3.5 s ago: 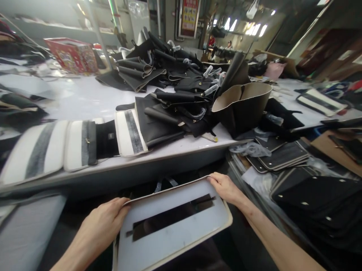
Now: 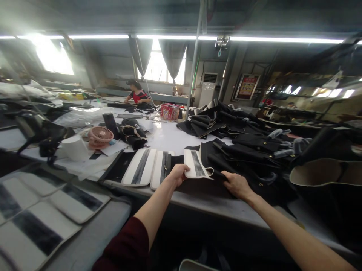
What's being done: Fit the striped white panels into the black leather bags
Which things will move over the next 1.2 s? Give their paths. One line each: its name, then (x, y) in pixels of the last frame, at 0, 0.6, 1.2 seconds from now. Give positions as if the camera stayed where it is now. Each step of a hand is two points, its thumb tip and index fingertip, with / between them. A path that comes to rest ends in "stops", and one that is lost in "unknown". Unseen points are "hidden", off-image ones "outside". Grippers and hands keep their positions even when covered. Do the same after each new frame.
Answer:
white panel with black stripe: (196, 163) (179, 139) (203, 174)
left hand: (190, 164)/(191, 167) (173, 143)/(174, 138) (196, 190)/(198, 178)
right hand: (223, 180)/(222, 179) (222, 188)/(220, 185) (204, 167)/(202, 169)

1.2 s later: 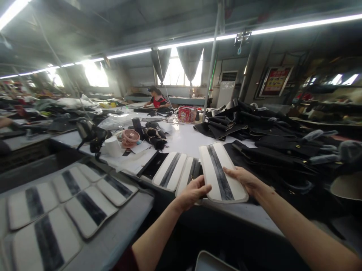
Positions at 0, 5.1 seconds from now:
black leather bag with beige-rimmed base: (215, 263) outside
white panel with black stripe: (221, 173) outside
left hand: (214, 186)/(215, 177) outside
right hand: (221, 166)/(220, 169) outside

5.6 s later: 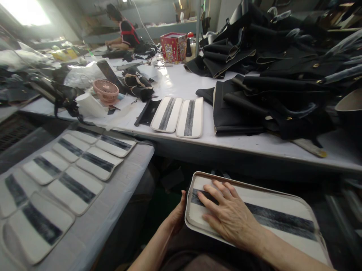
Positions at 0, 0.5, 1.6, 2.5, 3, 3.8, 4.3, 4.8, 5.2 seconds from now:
black leather bag with beige-rimmed base: (252, 222) (257, 226) (260, 223) (253, 240) (249, 225) (249, 221) (255, 224) (248, 222) (250, 223)
white panel with black stripe: (253, 217) (260, 221) (261, 219) (256, 223) (255, 214) (252, 212) (252, 211) (251, 213) (249, 213)
left hand: (184, 190)/(205, 194) (190, 192)/(197, 184) (199, 196)/(202, 183) (198, 197)/(205, 177) (270, 230)/(281, 234) (319, 266)/(326, 256) (320, 266)/(334, 245) (321, 256)/(329, 244) (324, 263)/(330, 250)
right hand: (205, 214)/(198, 196) (206, 215)/(199, 196) (205, 216)/(200, 194) (241, 192)/(232, 181) (335, 205)/(318, 203) (275, 205)/(274, 200) unknown

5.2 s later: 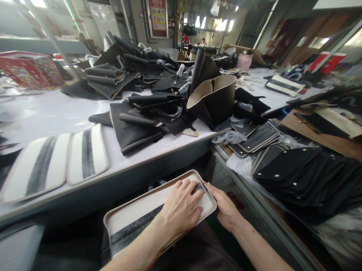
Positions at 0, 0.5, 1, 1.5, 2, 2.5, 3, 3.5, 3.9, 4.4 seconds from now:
black leather bag with beige-rimmed base: (162, 224) (160, 225) (156, 225) (154, 222) (174, 211) (181, 206) (180, 205) stops
white panel with black stripe: (160, 215) (157, 216) (152, 218) (150, 221) (171, 210) (178, 205) (177, 205) (177, 204) stops
right hand: (207, 184)/(199, 183) (200, 186)/(194, 188) (196, 188)/(194, 191) (208, 196)/(202, 196) (320, 249)/(320, 245) (316, 253)/(331, 261) (310, 250)/(329, 259) (303, 248)/(320, 245) (300, 248)/(313, 239) (309, 258)/(318, 241)

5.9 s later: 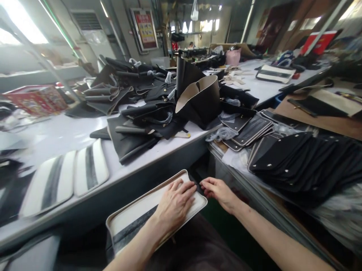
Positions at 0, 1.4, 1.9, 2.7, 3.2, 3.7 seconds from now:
black leather bag with beige-rimmed base: (158, 224) (155, 204) (158, 191) (161, 214) (161, 224) (158, 225)
white panel with black stripe: (156, 216) (157, 203) (161, 194) (161, 210) (160, 213) (157, 216)
left hand: (193, 198)/(198, 188) (167, 181)/(172, 179) (169, 181)/(175, 175) (171, 189)/(176, 181) (139, 199)/(146, 194) (132, 203)/(141, 200)

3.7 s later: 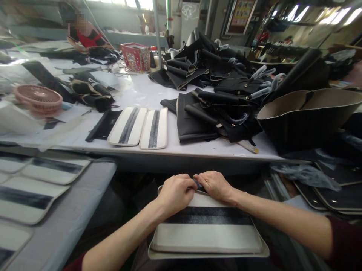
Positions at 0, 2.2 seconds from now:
black leather bag with beige-rimmed base: (206, 232) (197, 223)
right hand: (195, 176)/(202, 187) (180, 183)/(180, 187)

